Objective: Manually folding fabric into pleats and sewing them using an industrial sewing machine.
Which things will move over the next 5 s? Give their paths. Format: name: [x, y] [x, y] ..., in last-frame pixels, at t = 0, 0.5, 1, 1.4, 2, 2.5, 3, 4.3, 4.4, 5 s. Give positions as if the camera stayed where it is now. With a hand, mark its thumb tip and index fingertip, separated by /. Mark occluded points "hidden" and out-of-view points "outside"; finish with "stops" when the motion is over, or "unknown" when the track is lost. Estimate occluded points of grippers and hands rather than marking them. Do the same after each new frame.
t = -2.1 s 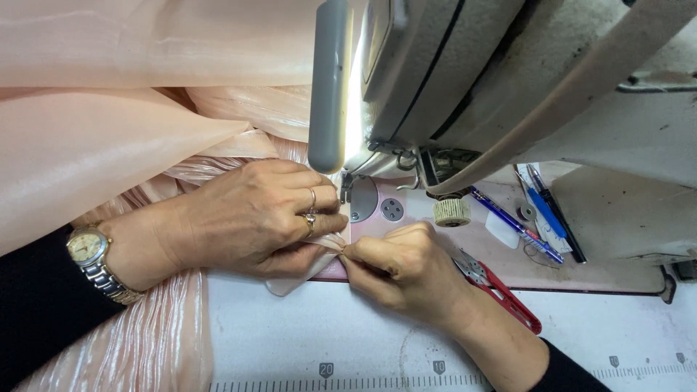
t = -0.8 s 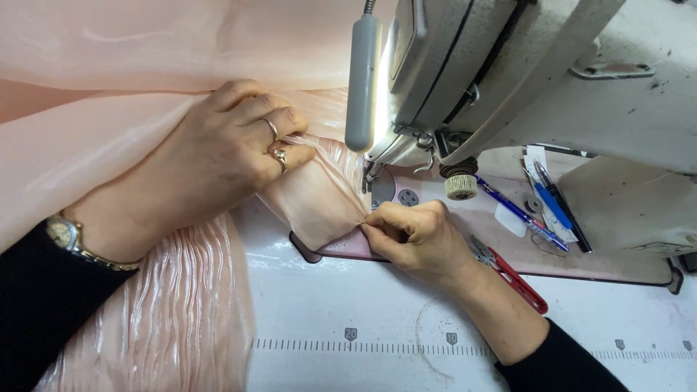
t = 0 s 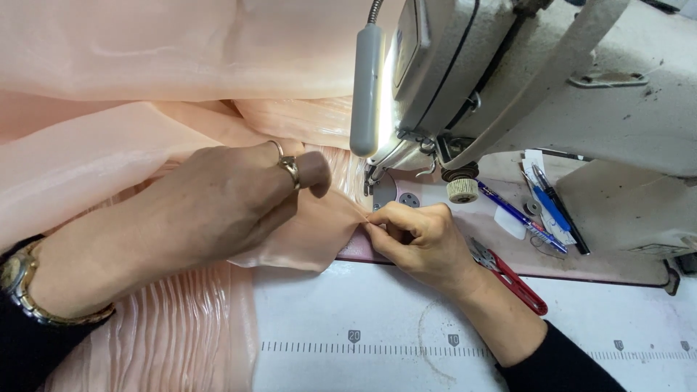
shiny peach pleated fabric: [169, 142] [161, 144] [167, 148] [188, 159] [191, 158] [187, 160] [188, 162] [207, 169] [210, 169] [214, 168]
left hand: [285, 186]/[310, 186] [308, 231]/[292, 214] [316, 215]/[285, 220] [339, 224]/[313, 241] [314, 223]/[311, 226] [309, 228]/[326, 219] [323, 223]/[317, 225] [356, 240]/[330, 246] [357, 240]/[332, 246] [360, 244]/[318, 267]
right hand: [368, 226]/[367, 228] [368, 229]/[365, 226] [368, 228]/[364, 227] [368, 226]/[364, 225] [369, 229]/[364, 226] [368, 228]/[365, 225] [368, 229]/[362, 224] [353, 246]/[355, 230] [358, 245]/[354, 235] [362, 253]/[354, 237]

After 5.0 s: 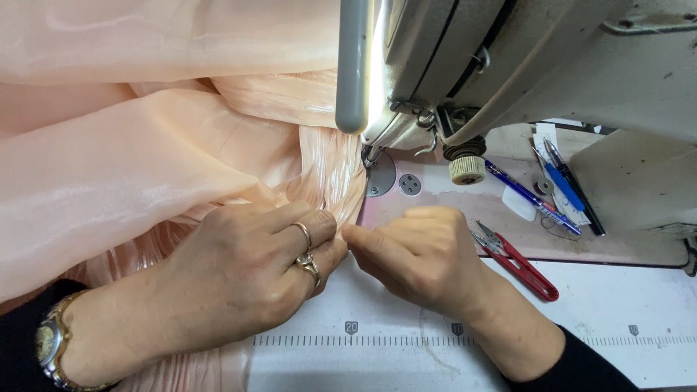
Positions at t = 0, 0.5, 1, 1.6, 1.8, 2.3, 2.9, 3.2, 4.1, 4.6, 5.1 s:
shiny peach pleated fabric: [180, 155] [195, 153] [202, 149] [203, 144] [208, 147] [211, 141] [215, 144] [217, 143] [215, 139] stops
left hand: [349, 235]/[303, 262] [345, 292]/[348, 228] [326, 244]/[304, 251] [276, 230]/[325, 228] [316, 253]/[342, 254] [346, 209]/[305, 215] [350, 252]/[356, 222] [333, 246]/[343, 216] [350, 246]/[365, 204] [351, 241]/[366, 200] [351, 239]/[366, 198]
right hand: [355, 244]/[346, 227] [361, 255]/[369, 259] [363, 255]/[384, 265] [358, 258]/[369, 266] [360, 258]/[377, 267] [357, 256]/[388, 266] [361, 256]/[395, 265] [361, 255]/[394, 267] [368, 254]/[394, 263] [369, 247]/[397, 259] [369, 246]/[398, 256]

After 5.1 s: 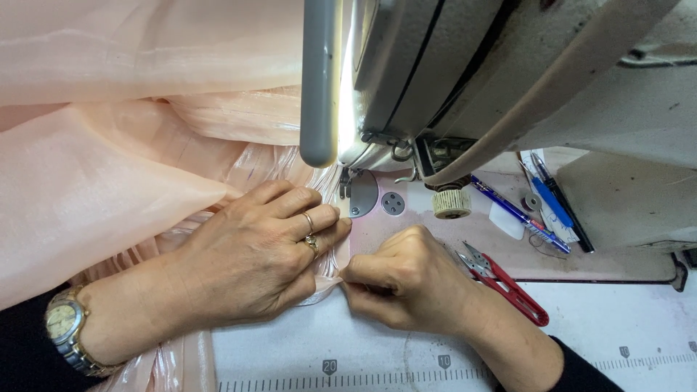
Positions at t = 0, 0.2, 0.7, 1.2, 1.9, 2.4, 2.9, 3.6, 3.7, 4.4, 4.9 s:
shiny peach pleated fabric: [167, 163] [166, 162] [168, 159] [169, 156] [177, 155] [179, 155] [169, 152] [158, 149] [158, 148] [114, 150] [82, 160]
left hand: [328, 271]/[344, 224] [333, 267]/[343, 221] [328, 259]/[345, 216] [339, 252]/[346, 209] [344, 246]/[334, 232] [332, 248]/[339, 235] [337, 255]/[343, 229] [336, 234]/[339, 215] [332, 230]/[342, 210] [326, 233]/[302, 214] [273, 237]/[250, 226]
right hand: [348, 277]/[378, 289] [345, 272]/[380, 285] [345, 268]/[376, 282] [343, 263]/[375, 276] [354, 253]/[371, 272] [350, 254]/[383, 279] [344, 255]/[377, 272] [340, 237]/[378, 257] [343, 231]/[372, 253] [350, 232]/[359, 246] [349, 234]/[362, 251]

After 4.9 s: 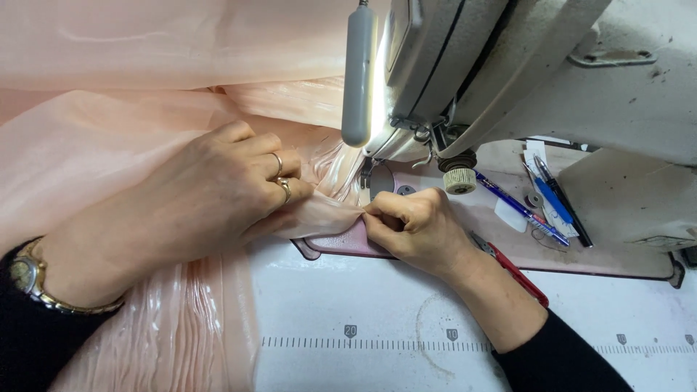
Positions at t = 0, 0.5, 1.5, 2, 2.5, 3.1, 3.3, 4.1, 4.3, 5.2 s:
shiny peach pleated fabric: [166, 139] [175, 142] [188, 147] [193, 152] [197, 151] [201, 152] [202, 153] stops
left hand: [308, 210]/[289, 201] [318, 211]/[310, 199] [357, 219]/[327, 204] [328, 231]/[331, 238] [348, 216]/[337, 200] [343, 213]/[345, 196] [340, 213]/[344, 198] [345, 239]/[354, 214] stops
right hand: [370, 215]/[381, 229] [367, 216]/[372, 225] [370, 215]/[374, 223] [370, 214]/[376, 225] [370, 214]/[373, 223] [369, 214]/[372, 223] [370, 214]/[371, 222] [355, 227]/[355, 216] [358, 227]/[351, 218] [355, 228]/[349, 224]

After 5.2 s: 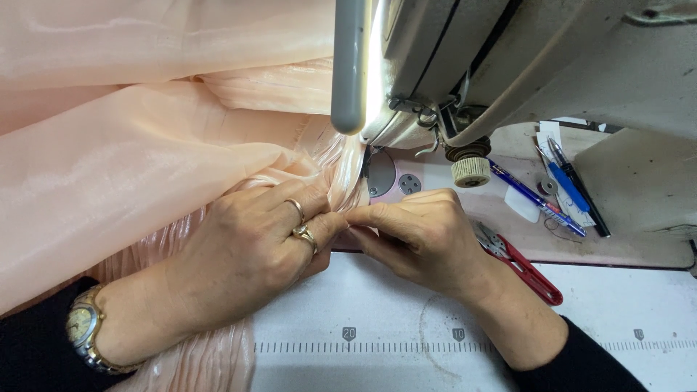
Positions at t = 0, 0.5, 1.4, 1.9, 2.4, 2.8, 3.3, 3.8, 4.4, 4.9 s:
shiny peach pleated fabric: [176, 147] [177, 147] [203, 138] [216, 135] [210, 137] [201, 134] [207, 131] [206, 127] stops
left hand: [337, 236]/[353, 210] [337, 227]/[356, 211] [325, 249]/[354, 205] [319, 251]/[335, 208] [320, 259]/[351, 209] [329, 254]/[360, 209] [332, 253]/[361, 207] [333, 238]/[364, 196] [333, 229]/[361, 188] [340, 214]/[359, 198]
right hand: [350, 225]/[343, 221] [348, 228]/[347, 229] [361, 248]/[358, 241] [363, 242]/[366, 248] [359, 246]/[375, 255] [366, 245]/[393, 258] [367, 241]/[399, 256] [367, 229]/[396, 245] [365, 218]/[389, 236] [364, 218]/[389, 234]

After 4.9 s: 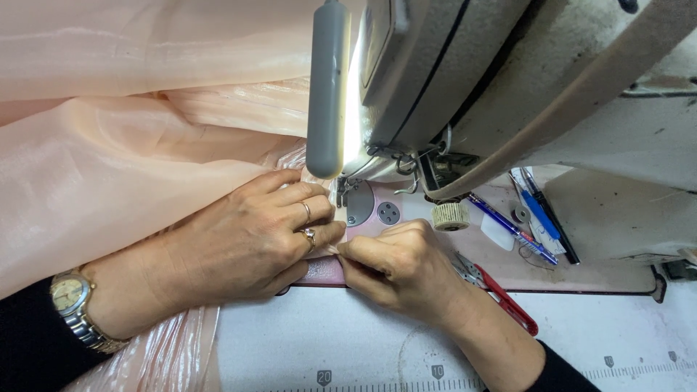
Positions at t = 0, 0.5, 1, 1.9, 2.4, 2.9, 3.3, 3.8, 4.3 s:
shiny peach pleated fabric: [166, 155] [165, 150] [157, 152] [59, 162] [69, 170] [70, 173] [74, 171] [98, 180] [104, 183]
left hand: [317, 250]/[336, 232] [315, 239]/[324, 224] [330, 240]/[327, 232] [269, 215]/[261, 199] [212, 252]/[224, 254] [208, 239]/[273, 205] [266, 221]/[247, 223] [300, 275]/[303, 230] [310, 270]/[276, 274]
right hand: [341, 254]/[368, 271] [340, 244]/[372, 264] [339, 245]/[367, 263] [343, 240]/[347, 247] [346, 242]/[351, 250] [343, 240]/[348, 249] [346, 242]/[353, 251] stops

